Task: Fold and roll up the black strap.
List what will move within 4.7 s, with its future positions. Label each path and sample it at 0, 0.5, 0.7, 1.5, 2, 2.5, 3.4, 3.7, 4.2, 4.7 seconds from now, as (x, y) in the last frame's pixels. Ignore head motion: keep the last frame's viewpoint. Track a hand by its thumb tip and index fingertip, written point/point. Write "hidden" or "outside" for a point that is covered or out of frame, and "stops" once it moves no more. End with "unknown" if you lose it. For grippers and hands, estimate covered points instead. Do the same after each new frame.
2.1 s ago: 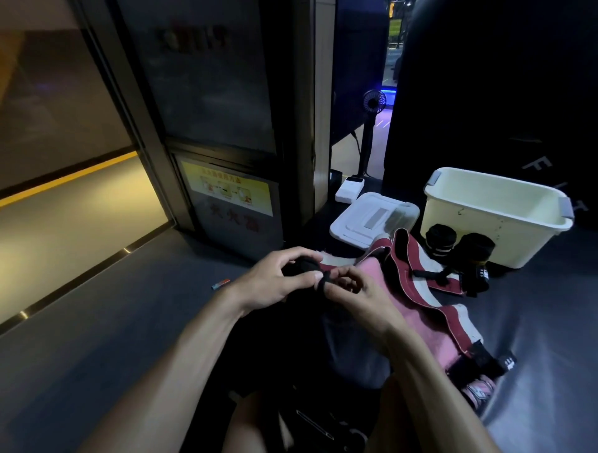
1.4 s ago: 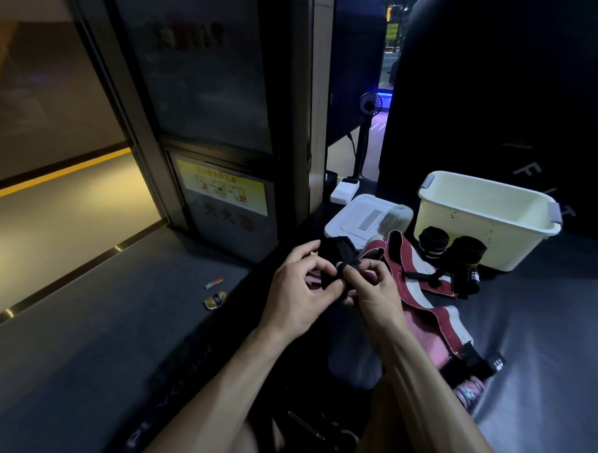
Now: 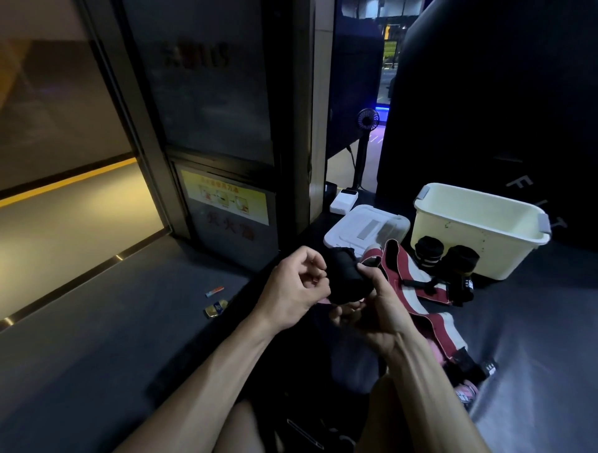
black strap: (347, 276) (347, 281) (343, 279) (340, 279) (344, 274) (340, 269) (357, 265) (403, 257) (519, 279) (489, 267)
left hand: (326, 281)/(323, 272) (330, 293)/(329, 283) (324, 281)/(326, 274) (316, 288)/(317, 278) (328, 276)/(323, 266) (325, 278)/(323, 285) (345, 264)/(339, 272) (390, 255)/(386, 263) (423, 289)/(426, 289) (389, 285)/(394, 282)
right hand: (353, 264)/(338, 282) (358, 267)/(344, 286) (332, 270)/(328, 281) (327, 277)/(329, 277) (341, 269)/(327, 280) (336, 270)/(340, 263) (354, 267)/(358, 265) (400, 256)/(406, 257) (512, 275)/(536, 279) (487, 277)/(503, 267)

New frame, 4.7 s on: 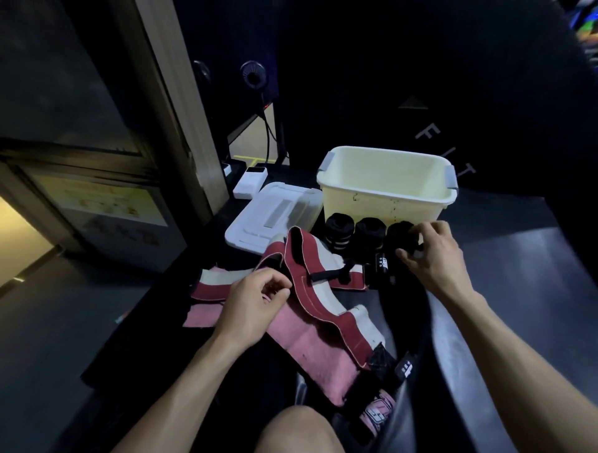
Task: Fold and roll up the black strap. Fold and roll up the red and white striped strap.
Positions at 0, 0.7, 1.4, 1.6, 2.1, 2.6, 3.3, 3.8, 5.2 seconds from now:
red and white striped strap: (325, 301) (330, 274) (464, 330) (506, 330) (568, 277) (534, 303) (541, 369) (557, 370) (557, 429)
red and white striped strap: (271, 256) (271, 256) (271, 256) (271, 256) (271, 256) (271, 256) (271, 256) (271, 256) (407, 225)
left hand: (287, 292)/(291, 289) (294, 310)/(291, 323) (411, 302)/(427, 269) (462, 290)/(487, 260) (518, 244)/(538, 208) (544, 330)/(532, 313) (547, 374)/(542, 371) (472, 352)/(478, 347) (374, 201)/(430, 179)
right hand: (399, 253)/(414, 237) (352, 282)/(338, 269) (597, 394)/(577, 359) (559, 446)/(545, 416) (574, 393)/(571, 357) (524, 392)/(526, 379) outside/(538, 423) (496, 450)/(495, 387) (521, 199)/(456, 235)

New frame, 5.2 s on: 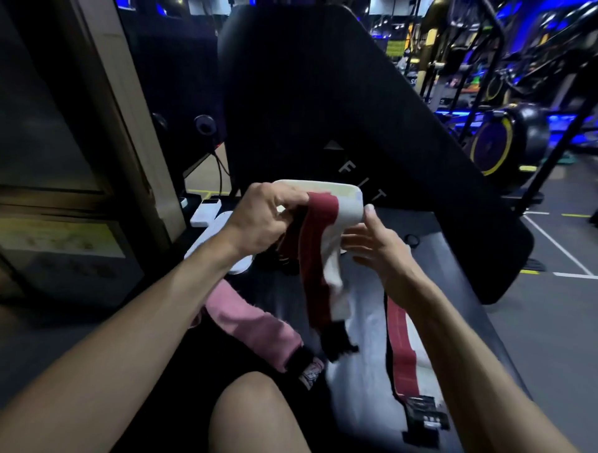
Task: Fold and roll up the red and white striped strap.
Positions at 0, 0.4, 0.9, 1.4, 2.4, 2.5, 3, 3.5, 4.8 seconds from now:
red and white striped strap: (408, 350) (408, 350) (408, 350) (408, 350) hidden hidden (428, 407) (423, 374) hidden
red and white striped strap: (323, 234) (398, 264) (419, 264) (425, 316) (406, 325) (407, 325) (405, 321) (400, 301) (406, 302)
left hand: (287, 215)/(315, 200) (376, 246)/(410, 224) (411, 257)/(425, 264) (413, 302)/(415, 314) (398, 316)/(385, 317) (401, 312)/(386, 312) (403, 312)/(386, 304) (400, 305)/(392, 284) (419, 379)/(425, 378)
right hand: (362, 208)/(337, 232) (439, 221)/(400, 258) (445, 236)/(442, 210) (434, 252)/(430, 226) (411, 261)/(406, 259) (410, 261)/(410, 260) (401, 288)/(425, 300) (400, 273)/(413, 279) (432, 394)/(434, 392)

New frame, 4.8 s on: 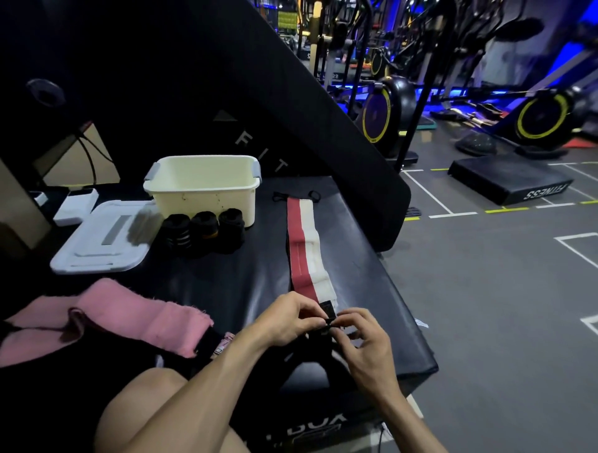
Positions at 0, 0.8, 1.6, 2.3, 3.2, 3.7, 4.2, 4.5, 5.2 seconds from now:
red and white striped strap: (307, 259) (308, 267) stops
left hand: (323, 323)/(327, 321) (317, 346)/(317, 345) (319, 348)/(314, 337) (320, 342)/(311, 336) (322, 351)/(314, 332) (319, 337)/(312, 329) (321, 335)/(316, 340) (319, 327)/(316, 332) (323, 321)/(312, 318)
right hand: (333, 332)/(333, 330) (327, 349)/(335, 354) (320, 346)/(333, 347) (318, 349)/(331, 346) (318, 340)/(333, 345) (317, 342)/(325, 336) (323, 336)/(324, 335) (324, 323)/(325, 332) (322, 308)/(332, 320)

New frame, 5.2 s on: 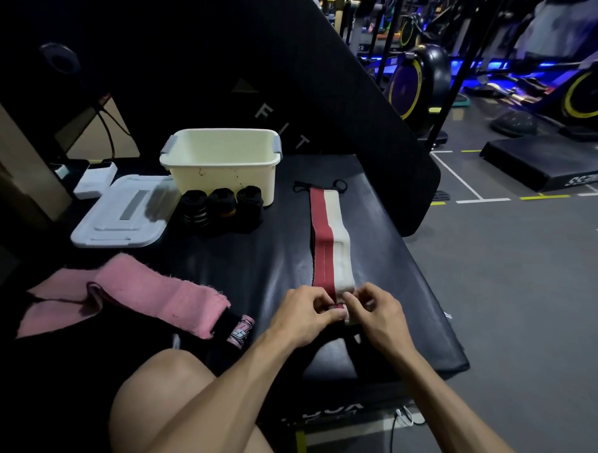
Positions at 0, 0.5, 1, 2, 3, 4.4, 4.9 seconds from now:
left hand: (346, 309)/(333, 305) (339, 298)/(331, 304) (340, 287)/(330, 303) (333, 236)/(321, 245) (325, 296)/(315, 311) (350, 275)/(348, 262) (345, 250)/(331, 236)
right hand: (345, 296)/(355, 309) (346, 327)/(340, 294) (337, 321)/(335, 291) (341, 326)/(343, 308) (334, 345)/(343, 312) (340, 324)/(344, 301) (342, 304)/(343, 294)

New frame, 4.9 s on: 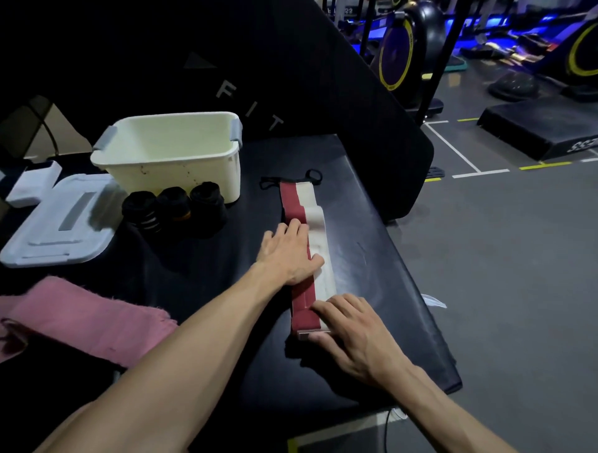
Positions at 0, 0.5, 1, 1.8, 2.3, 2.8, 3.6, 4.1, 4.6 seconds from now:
left hand: (319, 252)/(304, 236) (317, 230)/(304, 213) (316, 215)/(295, 202) (290, 205)/(283, 208) (317, 230)/(300, 227) (319, 263)/(296, 225) (319, 261)/(299, 224) (318, 257)/(315, 258) (314, 303)/(319, 275)
right hand: (309, 327)/(314, 310) (310, 327)/(314, 310) (310, 326)/(313, 309) (310, 329)/(312, 310) (311, 327)/(313, 309) (311, 315)/(333, 330) (299, 297)/(314, 298) (313, 332)/(309, 295) (308, 346)/(301, 315)

